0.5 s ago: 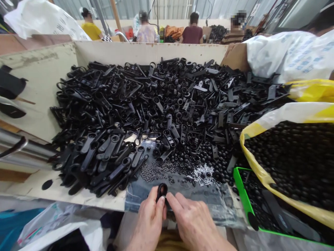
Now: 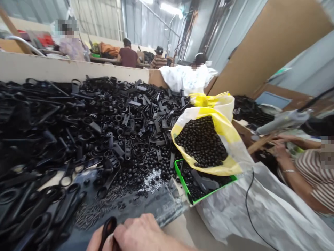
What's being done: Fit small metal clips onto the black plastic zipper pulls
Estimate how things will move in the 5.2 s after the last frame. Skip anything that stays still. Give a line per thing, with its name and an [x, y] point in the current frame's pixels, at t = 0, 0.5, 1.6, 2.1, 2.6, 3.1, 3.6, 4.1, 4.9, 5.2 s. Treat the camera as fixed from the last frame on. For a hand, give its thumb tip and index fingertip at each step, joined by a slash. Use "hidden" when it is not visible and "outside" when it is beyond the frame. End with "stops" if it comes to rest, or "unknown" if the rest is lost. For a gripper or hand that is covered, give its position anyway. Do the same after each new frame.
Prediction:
black plastic pull with ring end: [108, 231] hidden [103, 221] [123, 231] [92, 224] outside hidden hidden hidden hidden
black plastic pull with ring end: hidden hidden hidden hidden hidden hidden [110, 219] [102, 232] outside [111, 245]
thin metal pin tool: hidden [155, 156] [136, 219] [122, 209] [111, 201] [102, 194] [122, 177] [138, 162] hidden hidden
right hand: [124, 247]/[125, 244] [161, 162]/[160, 159] [112, 235]/[115, 237] [111, 241]/[124, 233] [94, 232]/[95, 221] [113, 188]/[102, 188] [112, 227]/[113, 234] [140, 166]/[138, 163] [121, 224]/[112, 231] [120, 230]/[109, 239]

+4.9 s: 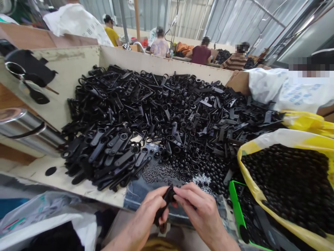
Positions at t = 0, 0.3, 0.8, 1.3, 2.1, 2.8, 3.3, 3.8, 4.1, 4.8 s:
black plastic pull with ring end: [164, 203] [166, 201] [169, 211] [163, 202] [152, 207] [168, 185] [156, 190] [154, 188] [155, 188] [162, 195]
thin metal pin tool: hidden hidden [189, 233] [187, 193] [180, 188] [176, 184] [178, 194] [174, 193] [175, 193] hidden
left hand: [167, 199]/[175, 194] [172, 203]/[169, 190] [174, 216]/[176, 231] [163, 210]/[164, 189] [157, 213]/[155, 208] [163, 187]/[169, 190] [174, 185]/[163, 194] [171, 183]/[162, 194] [171, 184]/[163, 193] [175, 185]/[163, 195]
right hand: [180, 194]/[172, 193] [178, 196]/[169, 196] [181, 212]/[170, 211] [169, 194]/[165, 187] [176, 206]/[170, 199] [177, 184]/[173, 188] [176, 191]/[169, 194] [174, 190]/[168, 194] [174, 189]/[168, 193] [179, 192]/[172, 188]

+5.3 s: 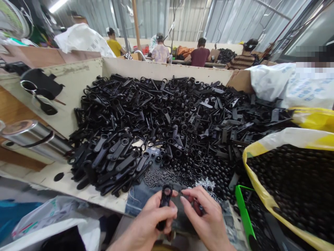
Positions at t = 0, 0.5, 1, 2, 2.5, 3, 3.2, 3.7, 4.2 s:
black plastic pull with ring end: [164, 204] [164, 201] [159, 198] [158, 197] [161, 191] [164, 184] [163, 186] [163, 190] [164, 191]
thin metal pin tool: hidden hidden hidden hidden hidden [215, 150] [210, 156] [194, 176] [170, 206]
left hand: [177, 206]/[175, 197] [165, 212]/[161, 191] [163, 200]/[164, 200] [161, 199]/[160, 195] unknown
right hand: [185, 197]/[181, 196] [172, 201]/[168, 202] [176, 213]/[169, 200] [172, 208]/[165, 210] [197, 194]/[195, 194] [226, 155]/[221, 156] [207, 167]/[205, 164] [169, 204]/[167, 189] [171, 206]/[167, 193]

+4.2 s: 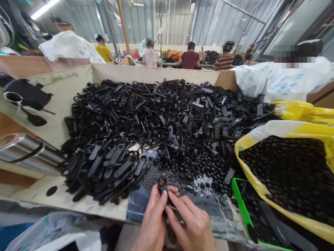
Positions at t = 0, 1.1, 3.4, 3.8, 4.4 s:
thin metal pin tool: [171, 207] [173, 209] [197, 134] [210, 133] [204, 153]
right hand: [172, 207]/[167, 194] [173, 206]/[168, 195] [199, 140]/[195, 133] [207, 134]/[217, 125] [208, 156]/[207, 145]

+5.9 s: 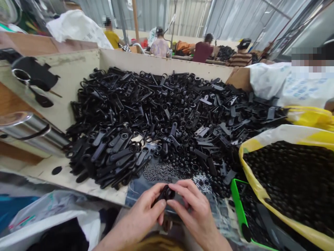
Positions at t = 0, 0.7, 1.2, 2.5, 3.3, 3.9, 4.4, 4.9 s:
black plastic pull with ring end: [163, 196] [161, 209] [154, 202] [156, 216] [164, 185] [159, 184] [163, 212] [143, 190]
left hand: [170, 201]/[173, 191] [167, 210]/[170, 210] [158, 202]/[164, 193] [165, 215]/[163, 207] [160, 187]/[163, 190] [164, 183]/[162, 192] [155, 205]/[165, 201] [156, 188]/[155, 197]
right hand: [173, 197]/[168, 187] [172, 215]/[164, 203] [163, 198]/[158, 186] [165, 210]/[159, 201] [177, 185]/[174, 189] [172, 183]/[170, 189] [163, 196]/[170, 205] [165, 188]/[167, 196]

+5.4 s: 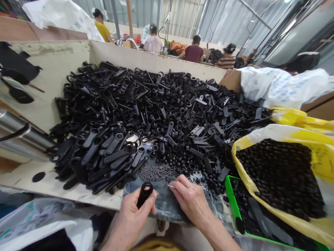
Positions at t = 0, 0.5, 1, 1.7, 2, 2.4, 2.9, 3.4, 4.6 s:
black plastic pull with ring end: [145, 195] [148, 195] [150, 195] [153, 196] [156, 189] [160, 194] [160, 204] [161, 197] [158, 196]
thin metal pin tool: [171, 186] [179, 189] [179, 189] [171, 199] [184, 188] hidden hidden hidden [163, 202]
left hand: [155, 191]/[151, 210] [163, 194]/[160, 203] [164, 193]/[158, 206] [168, 197]/[159, 206] [171, 189]/[165, 196] [174, 189]/[164, 198] [172, 206]/[169, 198] [165, 202]/[164, 196] [161, 199]/[162, 207]
right hand: [173, 184]/[170, 188] [166, 191]/[164, 200] [167, 193]/[164, 201] [172, 197]/[166, 203] [171, 191]/[169, 195] [175, 195]/[171, 197] [176, 195]/[173, 196] [169, 198]/[165, 201] [171, 208]/[164, 214]

